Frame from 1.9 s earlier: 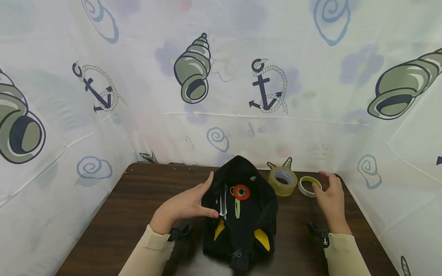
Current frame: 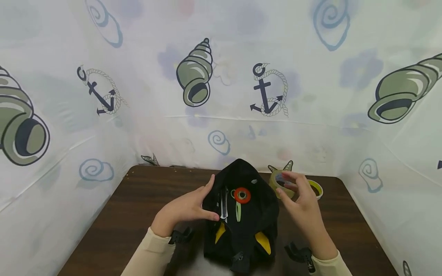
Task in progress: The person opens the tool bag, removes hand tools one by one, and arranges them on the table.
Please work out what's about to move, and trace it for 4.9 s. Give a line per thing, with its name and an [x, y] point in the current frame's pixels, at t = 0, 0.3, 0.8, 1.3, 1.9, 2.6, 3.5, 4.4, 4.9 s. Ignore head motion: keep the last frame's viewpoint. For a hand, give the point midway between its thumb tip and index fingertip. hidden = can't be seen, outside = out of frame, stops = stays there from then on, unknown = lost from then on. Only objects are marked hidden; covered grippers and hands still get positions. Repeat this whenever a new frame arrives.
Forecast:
small orange tape roll: [242, 195] [242, 195] [242, 195] [242, 195] [242, 195] [238, 196] [234, 201] [234, 195] [239, 188]
right hand: [273, 180] [264, 178] [248, 182] [232, 183] [227, 189] [229, 193] [230, 201] [227, 193] [232, 188]

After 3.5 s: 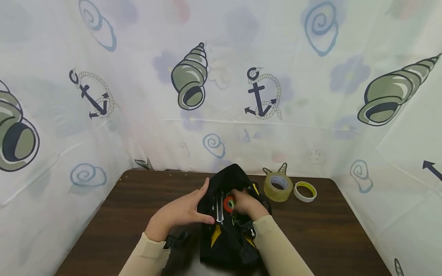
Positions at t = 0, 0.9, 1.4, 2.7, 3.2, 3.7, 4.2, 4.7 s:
small orange tape roll: [230, 203] [230, 197] [235, 191] [283, 176] [312, 176] [331, 186] [330, 192] [322, 194]
right hand: [225, 204] [223, 196] [228, 191] [281, 172] [313, 175] [330, 187] [329, 194] [321, 195]

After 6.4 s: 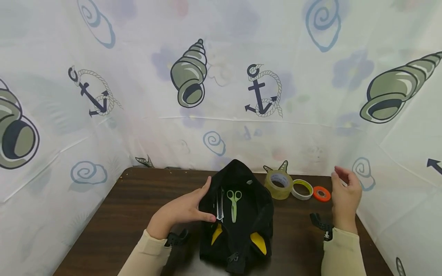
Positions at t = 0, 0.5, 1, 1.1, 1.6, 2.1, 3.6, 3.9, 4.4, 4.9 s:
light green scissors: [234, 204] [234, 204] [234, 204] [234, 204] [234, 204] [234, 204] [232, 204] [232, 203] [230, 192] [236, 182]
right hand: [328, 168] [312, 162] [261, 167] [255, 169] [229, 180] [221, 188] [229, 198] [228, 197] [223, 192] [229, 185]

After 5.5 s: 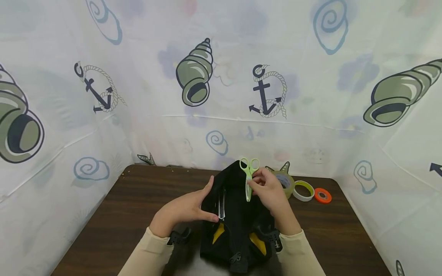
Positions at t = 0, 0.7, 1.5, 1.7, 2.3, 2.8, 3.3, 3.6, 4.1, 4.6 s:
light green scissors: [249, 177] [268, 179] [289, 194] [288, 204] [286, 220] [285, 218] [284, 217] [284, 217] stops
right hand: [243, 179] [262, 182] [283, 198] [283, 206] [281, 221] [280, 219] [278, 219] [278, 218] [281, 211] [272, 203]

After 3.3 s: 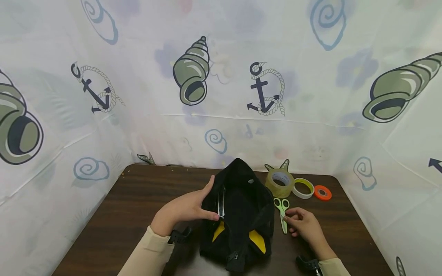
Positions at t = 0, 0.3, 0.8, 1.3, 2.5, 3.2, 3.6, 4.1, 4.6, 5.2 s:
right hand: [278, 215] [278, 215] [280, 207] [271, 200] [222, 193] [215, 204] [219, 205] [224, 197] [224, 194] [221, 206]

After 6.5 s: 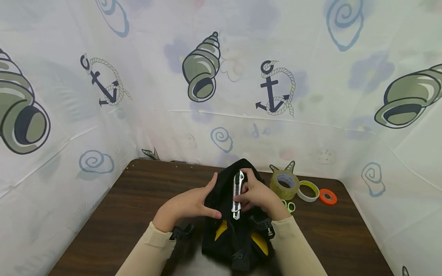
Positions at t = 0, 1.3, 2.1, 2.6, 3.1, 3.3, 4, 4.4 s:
silver and black utility knife: [238, 195] [274, 200] [307, 219] [309, 220] stops
right hand: [231, 183] [271, 177] [302, 199] [301, 204] [300, 208] stops

